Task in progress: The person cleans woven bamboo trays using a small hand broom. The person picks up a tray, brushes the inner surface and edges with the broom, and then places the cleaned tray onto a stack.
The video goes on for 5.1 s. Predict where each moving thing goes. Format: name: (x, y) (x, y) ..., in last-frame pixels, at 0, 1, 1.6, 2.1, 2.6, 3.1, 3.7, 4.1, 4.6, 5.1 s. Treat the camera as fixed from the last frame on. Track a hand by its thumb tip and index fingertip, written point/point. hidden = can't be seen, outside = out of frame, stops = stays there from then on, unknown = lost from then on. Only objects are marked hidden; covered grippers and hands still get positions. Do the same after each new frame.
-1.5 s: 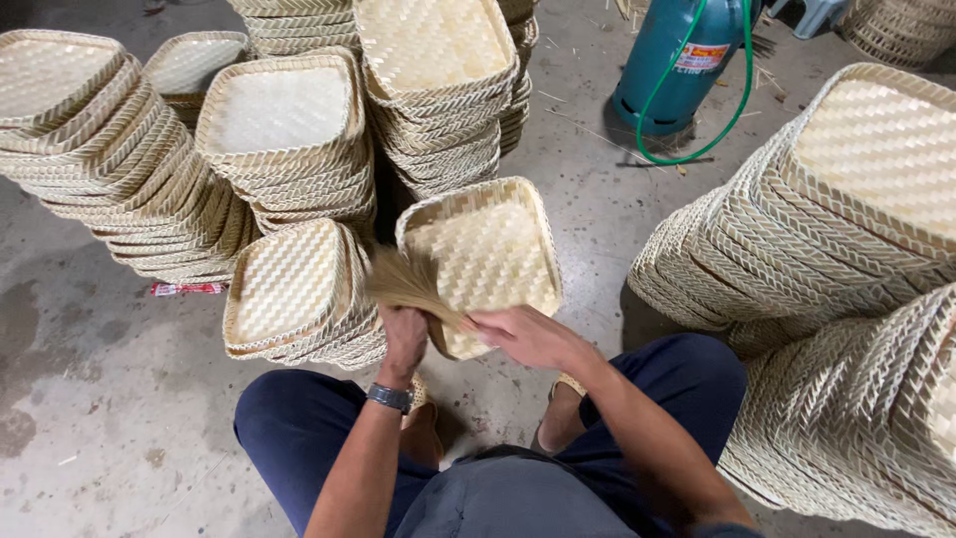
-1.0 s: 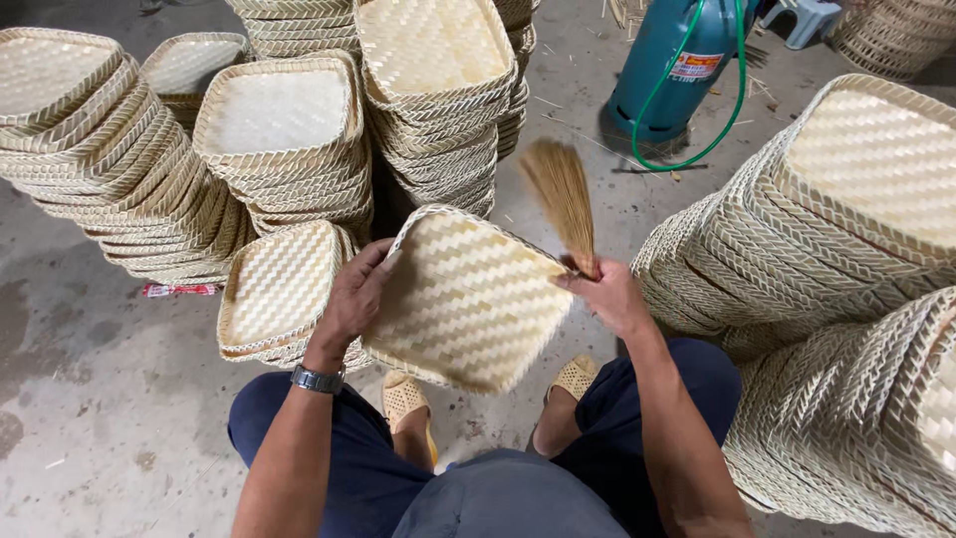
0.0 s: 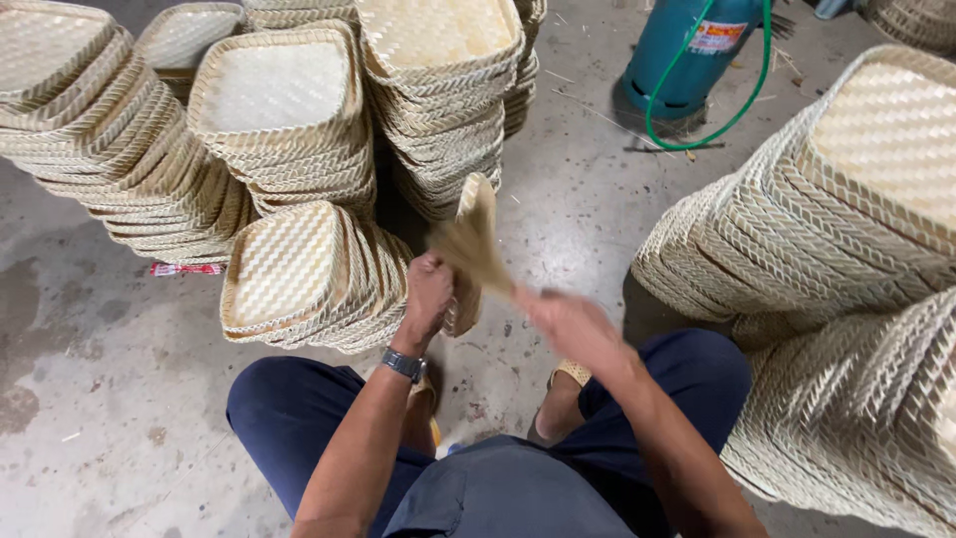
small straw hand broom: (481, 262) (520, 243) (473, 181) (532, 185) (557, 200) (523, 214) (537, 234) (511, 303) (522, 299) (458, 326)
square woven bamboo tray: (471, 254) (447, 263) (437, 226) (420, 202) (428, 209) (430, 239) (447, 220) (481, 224) (481, 219) (496, 218)
left hand: (452, 256)/(464, 239) (403, 247)/(414, 243) (396, 228)/(406, 224) (325, 209)/(339, 202) (378, 219)/(387, 211) (415, 258)/(418, 250) (462, 324)/(465, 311) (465, 342)/(471, 297) (394, 258)/(401, 237) (416, 257)/(418, 244)
right hand: (544, 311)/(529, 288) (572, 268)/(554, 259) (526, 272)/(519, 241) (577, 238)/(571, 216) (560, 262)/(547, 247) (560, 276)/(543, 266) (542, 305)/(546, 280) (556, 300)/(558, 290) (576, 322)/(570, 289) (539, 317)/(538, 306)

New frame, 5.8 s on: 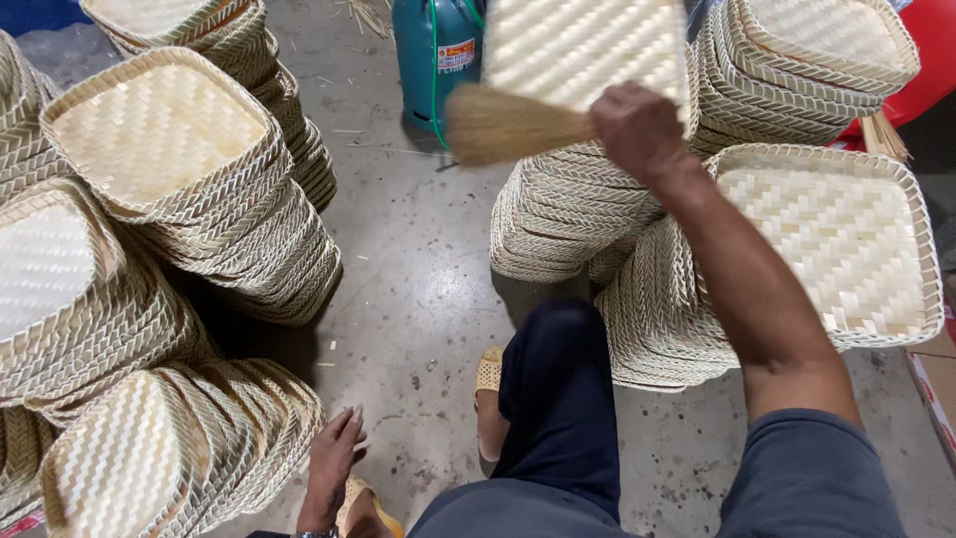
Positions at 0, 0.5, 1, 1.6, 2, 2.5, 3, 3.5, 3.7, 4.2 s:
small straw hand broom: (523, 124) (573, 126) (580, 117) (474, 120) (415, 297) (400, 374) (393, 373) (338, 414) (263, 364) (336, 434)
square woven bamboo tray: (586, 57) (627, 80) (606, 94) stops
square woven bamboo tray: (113, 460) (113, 460) (113, 460) (113, 460) (113, 460) (122, 455) (108, 480) (231, 383) (283, 382) (261, 365)
left hand: (358, 415)/(354, 408) (365, 412)/(358, 405) (369, 415)/(362, 408) (364, 416)/(354, 409) (211, 419)/(190, 416) (142, 501)/outside outside (176, 451)/(130, 438) (218, 439)/(187, 421) (180, 448)/(149, 424)
right hand: (594, 110)/(606, 125) (651, 116)/(654, 139) (639, 138)/(644, 140) (537, 148)/(546, 153) (439, 346)/(447, 340) (437, 401)/(452, 382) (430, 391)/(429, 367) (356, 389)/(357, 380) (326, 355)/(303, 356) (406, 395)/(376, 398)

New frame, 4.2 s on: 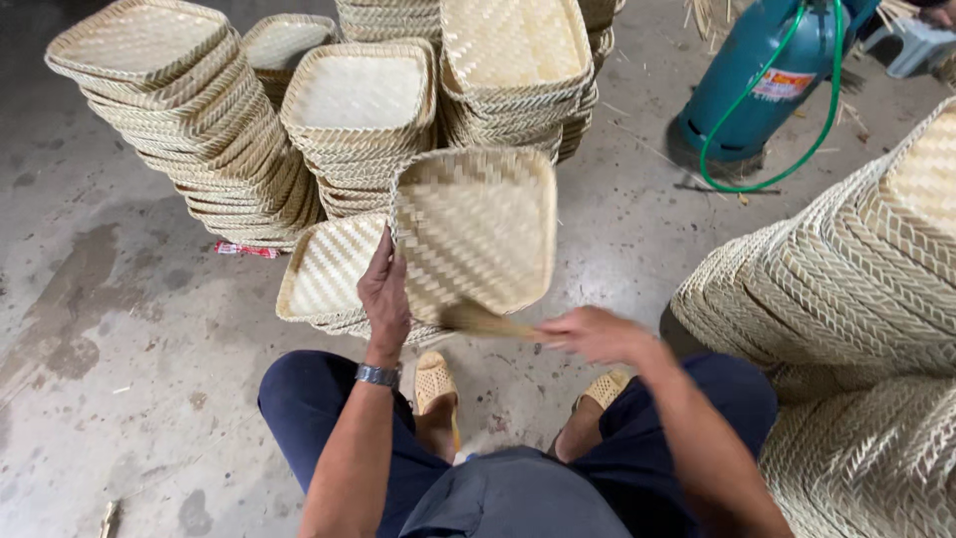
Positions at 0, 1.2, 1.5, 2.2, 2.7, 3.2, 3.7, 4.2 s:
small straw hand broom: (490, 324) (610, 234) (630, 216) (645, 211) (578, 271) (612, 225) (489, 282) (586, 223)
square woven bamboo tray: (474, 238) (505, 263) (535, 226) (525, 229) (497, 224) (512, 257) (518, 242) (499, 219)
left hand: (401, 259)/(392, 231) (546, 264)/(532, 242) (524, 267)/(518, 258) (496, 314)/(500, 294) (471, 297)/(492, 275) (458, 286)/(468, 264) (462, 267)/(468, 241) (434, 246)/(432, 220)
right hand: (559, 331)/(533, 318) (561, 297)/(570, 290) (629, 283)/(636, 258) (665, 257)/(647, 242) (653, 296)/(638, 277) (679, 278)/(663, 257) (581, 301)/(565, 285) (629, 278)/(613, 259)

